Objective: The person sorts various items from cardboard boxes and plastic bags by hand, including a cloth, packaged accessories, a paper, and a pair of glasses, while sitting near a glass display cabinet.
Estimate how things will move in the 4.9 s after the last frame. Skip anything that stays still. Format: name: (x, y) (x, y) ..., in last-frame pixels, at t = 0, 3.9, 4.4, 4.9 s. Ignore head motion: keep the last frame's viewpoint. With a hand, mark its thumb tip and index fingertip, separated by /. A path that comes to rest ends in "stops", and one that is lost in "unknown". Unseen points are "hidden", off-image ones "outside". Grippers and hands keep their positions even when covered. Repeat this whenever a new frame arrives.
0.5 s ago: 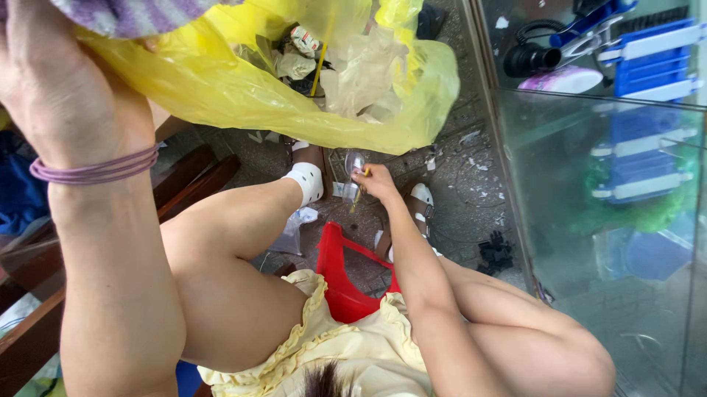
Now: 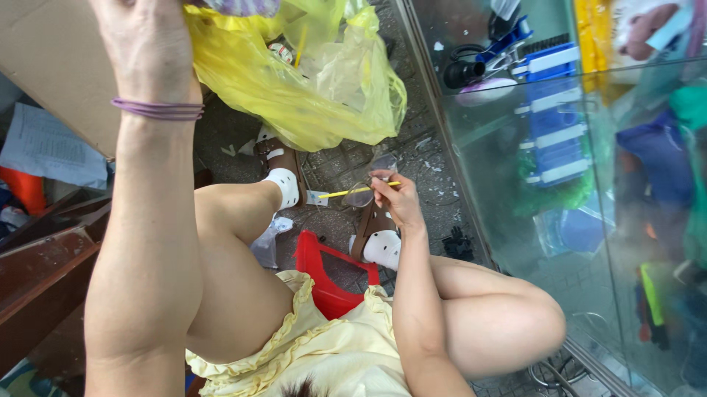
white and blue plastic wrapper: (271, 237) (289, 216) (301, 196) (329, 184)
right hand: (375, 182)/(373, 176) (310, 217)/(313, 201) (332, 192)/(331, 190) (377, 179)/(377, 178)

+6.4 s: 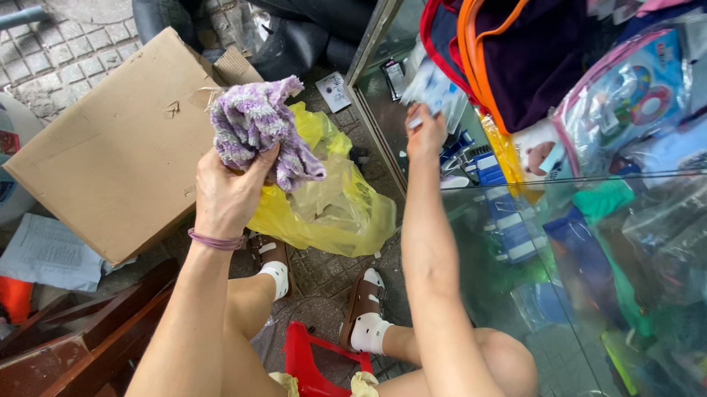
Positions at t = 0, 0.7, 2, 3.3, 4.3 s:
yellow plastic bag: (320, 193) (318, 177) (241, 199) (377, 226) (342, 240)
purple and white striped cloth: (263, 127) (232, 125) (172, 157) (456, 261) (443, 255)
left hand: (273, 144)/(267, 142) (241, 135)/(239, 135) (134, 186)/(133, 163) (449, 283)/(433, 253) (480, 290)/(434, 248)
right hand: (422, 109)/(427, 103) (289, 207)/(289, 196) (267, 237)/(264, 211) (400, 238)/(399, 227) (437, 224)/(464, 193)

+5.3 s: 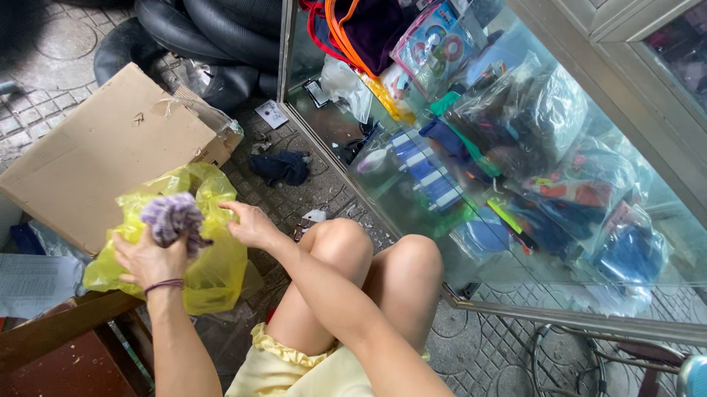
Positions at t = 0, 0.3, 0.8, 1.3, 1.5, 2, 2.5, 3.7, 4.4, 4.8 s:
yellow plastic bag: (188, 248) (180, 219) stops
purple and white striped cloth: (175, 218) (189, 172) (324, 135) (308, 104) (319, 94) (318, 115) (352, 98) (340, 115) (328, 113) (320, 111)
pink swim ring package: (436, 46) (436, 46) (436, 46) (436, 46) (441, 21) outside (297, 65) (305, 122) (329, 116) (331, 96)
left hand: (189, 230)/(155, 224) (211, 203)/(178, 178) (315, 98)/(303, 101) (416, 34)/(394, 25) (415, 39)/(401, 33) (295, 20)/(291, 25) (280, 83)/(287, 68) (298, 128)/(307, 120) (297, 103)/(310, 104) (316, 113)/(308, 89)
right hand: (231, 221)/(222, 203) (248, 188)/(236, 172) (338, 141)/(339, 120) (330, 101)/(334, 106) (321, 107)/(328, 96) (328, 103)/(328, 108) (337, 95)/(342, 87) (342, 118)/(338, 116) (363, 128)/(350, 126) (323, 129)/(328, 109)

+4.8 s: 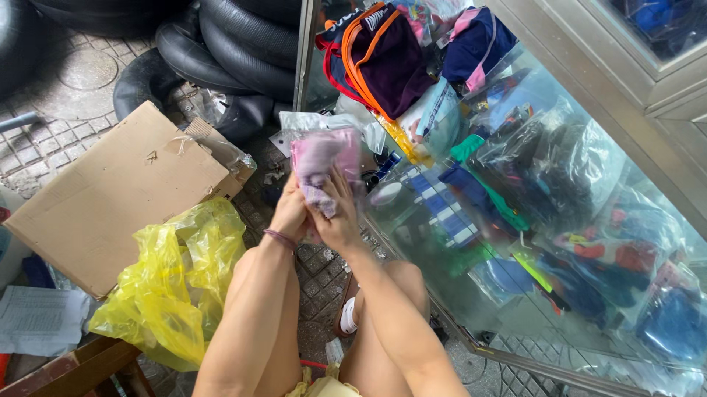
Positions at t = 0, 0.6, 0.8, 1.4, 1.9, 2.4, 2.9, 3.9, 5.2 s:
purple and white striped cloth: (317, 171) (304, 172) (370, 152) (431, 154) (409, 146) (412, 153) (420, 158) (386, 181) (432, 193)
pink swim ring package: (329, 154) (321, 155) (331, 191) (393, 137) (389, 146) (387, 152) (390, 154) (365, 196) (360, 162)
clear plastic packet: hidden hidden hidden outside outside (346, 35) (309, 110) (343, 134) hidden
left hand: (313, 173)/(306, 146) (306, 177)/(313, 164) (318, 185)/(317, 160) (397, 86)/(383, 71) outside outside (292, 140)/(291, 142) (355, 144)/(352, 149) (345, 185)/(343, 186)
right hand: (320, 190)/(326, 168) (309, 195)/(313, 170) (351, 168)/(352, 155) (402, 146)/(407, 161) (382, 141)/(389, 140) (387, 149)/(394, 150) (393, 154)/(400, 162) (373, 189)/(379, 178) (410, 189)/(417, 194)

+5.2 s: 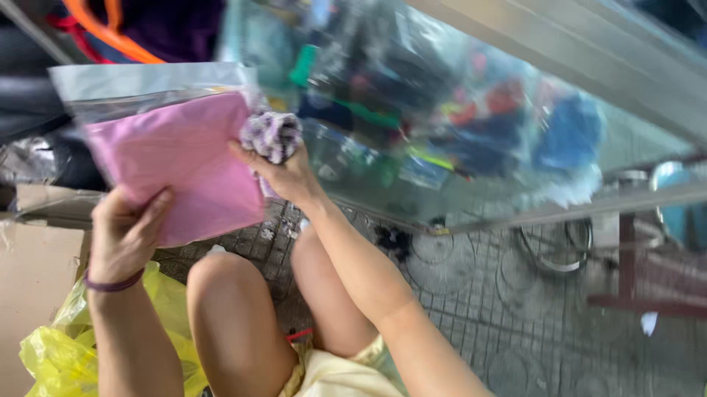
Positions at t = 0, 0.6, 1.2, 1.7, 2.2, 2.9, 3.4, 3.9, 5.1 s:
purple and white striped cloth: (271, 136) (425, 229) hidden hidden (338, 208) (339, 181) (385, 282) (419, 208) (407, 206)
pink swim ring package: (177, 154) (431, 228) (437, 234) (410, 239) (406, 231) (396, 207) (401, 234) (409, 187) (468, 166)
sliding glass cabinet door: (464, 121) (464, 121) (463, 124) (360, 102) (305, 84) (287, 74) (256, 70) stops
left hand: (173, 193)/(172, 196) (338, 225)/(345, 212) (377, 236)/(385, 222) (380, 249)/(390, 231) (371, 248)/(380, 234) (360, 222)/(361, 212) (374, 235)/(364, 218) (387, 248)/(382, 225) (405, 198)/(396, 174)
right hand: (242, 150)/(255, 148) (417, 224)/(421, 217) (414, 218)/(413, 211) (395, 227)/(395, 223) (341, 212)/(344, 211) (350, 200)/(351, 196) (393, 267)/(385, 258) (413, 202)/(422, 196) (426, 202)/(409, 193)

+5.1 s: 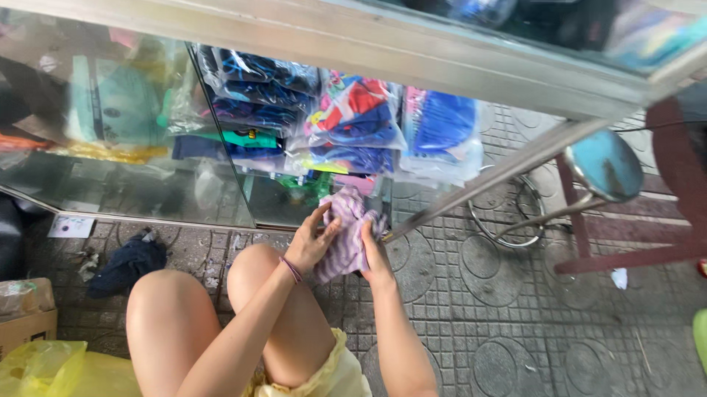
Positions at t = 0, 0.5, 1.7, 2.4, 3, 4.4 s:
purple and white striped cloth: (348, 232) (410, 253) (428, 243) (427, 261) (424, 263) (303, 292)
packaged red and blue patterned swim cap: (351, 108) (351, 108) (406, 78) (396, 120) (399, 233) (399, 233)
left hand: (339, 225)/(328, 204) (388, 254)/(391, 245) (364, 94)/(365, 58) (405, 159)/(434, 138) (404, 228)/(394, 190) (237, 271)/(275, 234)
right hand: (366, 224)/(354, 218) (430, 235)/(417, 228) (453, 224)/(440, 209) (447, 241)/(435, 227) (447, 246)/(433, 223) (344, 317)/(332, 268)

